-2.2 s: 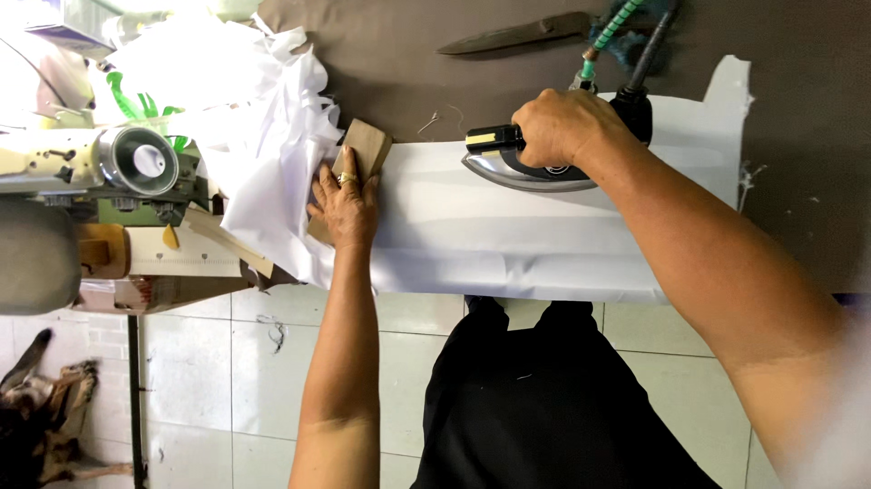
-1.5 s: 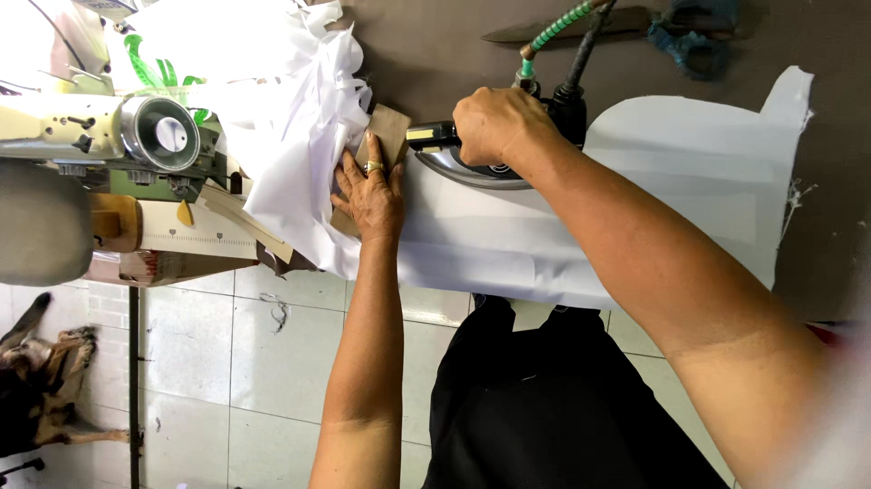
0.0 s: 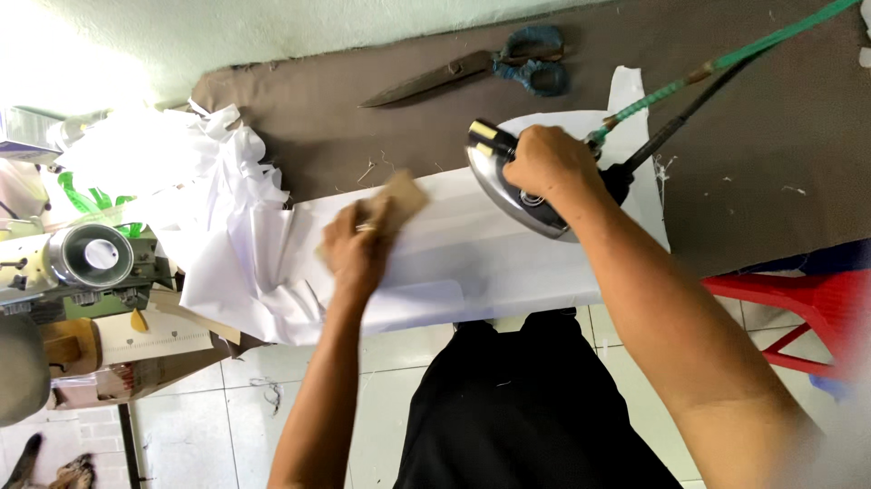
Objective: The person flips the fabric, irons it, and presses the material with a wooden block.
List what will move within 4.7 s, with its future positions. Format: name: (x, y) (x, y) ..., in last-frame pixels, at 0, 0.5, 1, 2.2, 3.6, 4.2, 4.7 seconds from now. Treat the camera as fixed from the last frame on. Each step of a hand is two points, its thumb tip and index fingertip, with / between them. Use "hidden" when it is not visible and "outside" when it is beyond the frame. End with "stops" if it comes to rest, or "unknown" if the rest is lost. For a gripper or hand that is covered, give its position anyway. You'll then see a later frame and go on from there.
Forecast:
steam iron with black handle: (536, 186) (612, 169) (571, 171) (475, 186) (522, 213) (629, 218) (490, 230)
wooden block: (374, 220) (490, 185) (395, 202) (322, 230) stops
left hand: (383, 227)/(377, 200) (507, 207)/(516, 169) (417, 213)/(410, 173) (611, 262)/(605, 227) (684, 283)/(644, 244) (565, 276)/(537, 267) (425, 278)/(404, 272)
right hand: (517, 169)/(526, 168) (596, 138)/(620, 140) (549, 172)/(560, 168) (442, 202)/(448, 175) (487, 232)/(494, 204) (594, 227)/(603, 199) (449, 249)/(472, 217)

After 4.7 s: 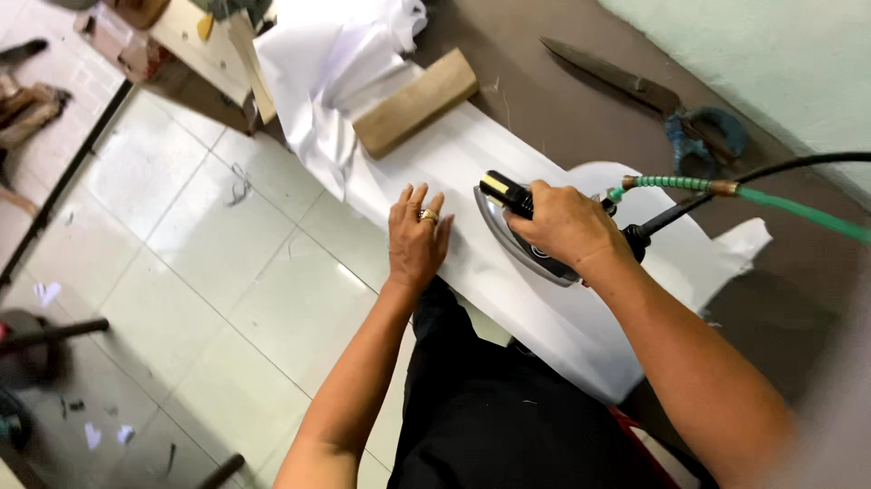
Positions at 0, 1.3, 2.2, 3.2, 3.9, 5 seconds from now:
steam iron with black handle: (544, 236) (481, 136) (456, 149) (585, 223) (617, 238) (619, 200)
left hand: (453, 222)/(445, 201) (415, 107)/(415, 63) (411, 126)/(404, 85) (436, 146)/(427, 102) (433, 141)/(425, 100) (442, 138)/(438, 91)
right hand: (501, 217)/(540, 213) (461, 113)/(486, 121) (441, 109)/(459, 122) (598, 191)/(615, 206) (642, 207)/(649, 230) (594, 190)/(619, 184)

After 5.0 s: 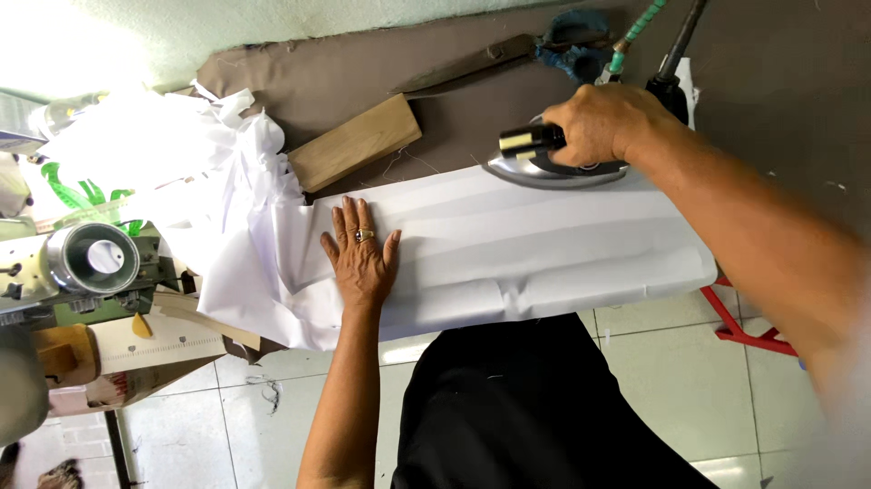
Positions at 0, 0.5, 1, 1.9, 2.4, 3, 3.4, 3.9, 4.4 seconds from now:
steam iron with black handle: (574, 152) (463, 191) (433, 204) (659, 143) (661, 151) (613, 163) (587, 160) (661, 147) (628, 165)
left hand: (398, 232)/(359, 202) (384, 236)/(348, 210) (374, 229)/(338, 206) (407, 227)/(373, 201) (410, 228)/(372, 202) stops
right hand: (550, 163)/(560, 140) (438, 202)/(444, 185) (405, 207)/(414, 197) (643, 120)/(656, 107) (639, 161)/(644, 139) (587, 175)/(595, 155) (560, 153)/(574, 161) (635, 138)/(639, 135) (607, 167)/(625, 159)

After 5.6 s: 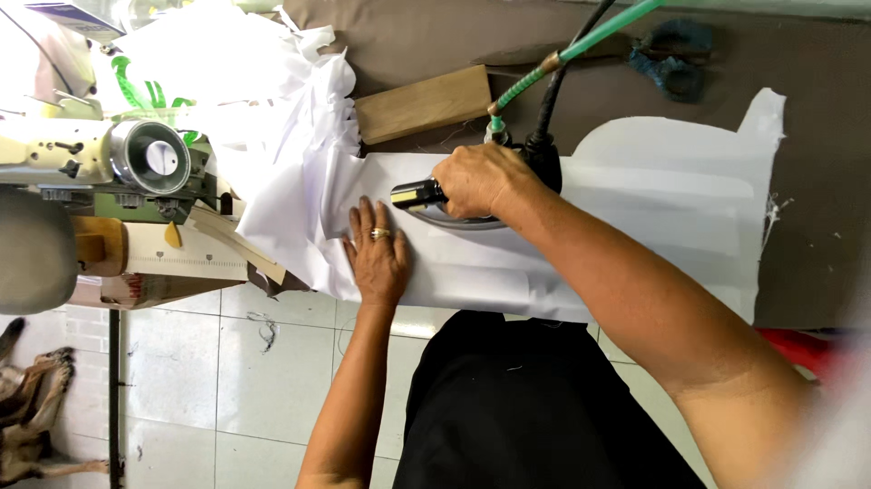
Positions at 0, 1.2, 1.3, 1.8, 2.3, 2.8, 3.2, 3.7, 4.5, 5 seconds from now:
steam iron with black handle: (476, 194) (656, 180) (655, 181) (658, 181) (655, 172) (737, 213) (803, 285) (779, 240) (707, 163) (546, 179)
wooden block: (422, 105) (422, 105) (422, 105) (428, 104) (466, 182) (573, 176) (683, 168) (520, 172) (387, 171) (374, 173)
left hand: (404, 233)/(382, 201) (448, 201)/(416, 170) (448, 199)/(415, 169) (441, 136)/(441, 72) (483, 208)/(489, 159) (579, 206)/(605, 157) (686, 201)/(724, 149) (535, 199)/(546, 154) (416, 190)/(387, 157) (407, 172)/(366, 148)
right hand: (449, 202)/(455, 192) (638, 168)/(647, 171) (636, 169)/(644, 171) (638, 171)/(644, 170) (637, 158)/(639, 161) (728, 180)/(741, 190) (810, 272)/(817, 271) (765, 221)/(785, 237) (684, 171)/(700, 159) (527, 177)/(530, 174)

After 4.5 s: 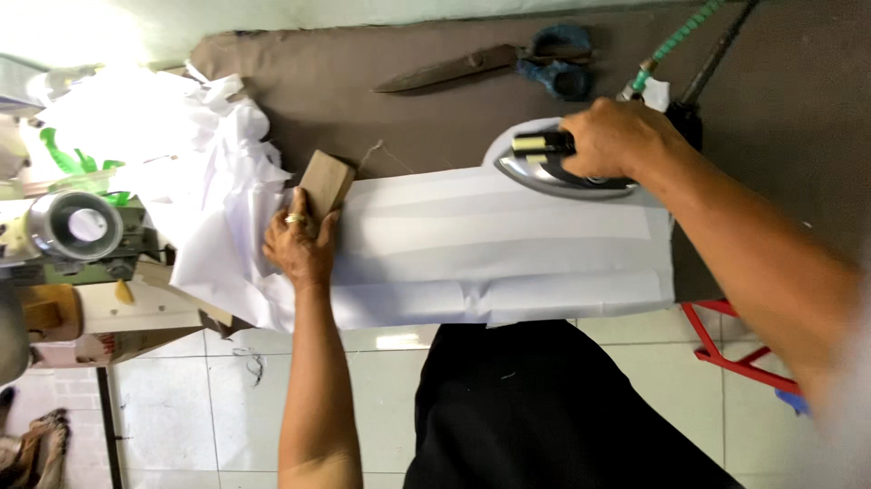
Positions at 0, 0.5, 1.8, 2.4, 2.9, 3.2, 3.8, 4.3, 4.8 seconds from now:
steam iron with black handle: (585, 160) (442, 195) (570, 182) (623, 174) (592, 188) (542, 188) (634, 177) (707, 270) (685, 243)
wooden block: (312, 202) (296, 206) (376, 204) (492, 188) (360, 208) (386, 207) (493, 190) (598, 161) (501, 174)
left hand: (339, 217)/(304, 190) (326, 201)/(282, 185) (380, 215)/(358, 178) (494, 217)/(505, 174) (375, 231)/(366, 189) (398, 233)/(393, 189) (495, 216)/(505, 171) (588, 194)/(611, 146) (502, 204)/(513, 160)
right hand: (565, 170)/(581, 157) (422, 196)/(428, 191) (561, 169)/(568, 167) (628, 147)/(647, 152) (578, 193)/(581, 182) (529, 184)/(529, 182) (628, 150)/(639, 154) (709, 252)/(722, 254) (674, 230)/(692, 238)

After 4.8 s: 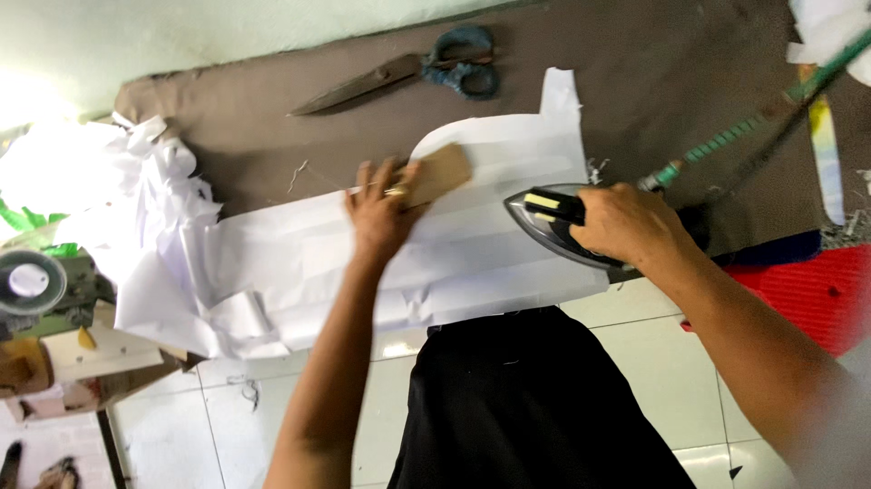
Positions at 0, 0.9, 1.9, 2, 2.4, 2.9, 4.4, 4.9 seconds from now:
steam iron with black handle: (585, 228) (369, 254) (355, 257) (378, 248) (444, 202) (420, 202) (353, 253) (431, 220)
wooden block: (415, 182) (265, 226) stops
left hand: (425, 210)/(425, 166) (332, 304)/(287, 296) (314, 286)/(275, 274) (335, 282)/(295, 264) (353, 282)/(313, 261) (301, 266)/(274, 252) (257, 264)/(245, 248) (332, 269)/(288, 246)
right hand: (573, 217)/(593, 223) (346, 260)/(356, 261) (326, 263)/(334, 265) (349, 255)/(361, 253) (423, 197)/(435, 194) (401, 198)/(410, 196) (321, 254)/(332, 256) (415, 213)/(427, 217)

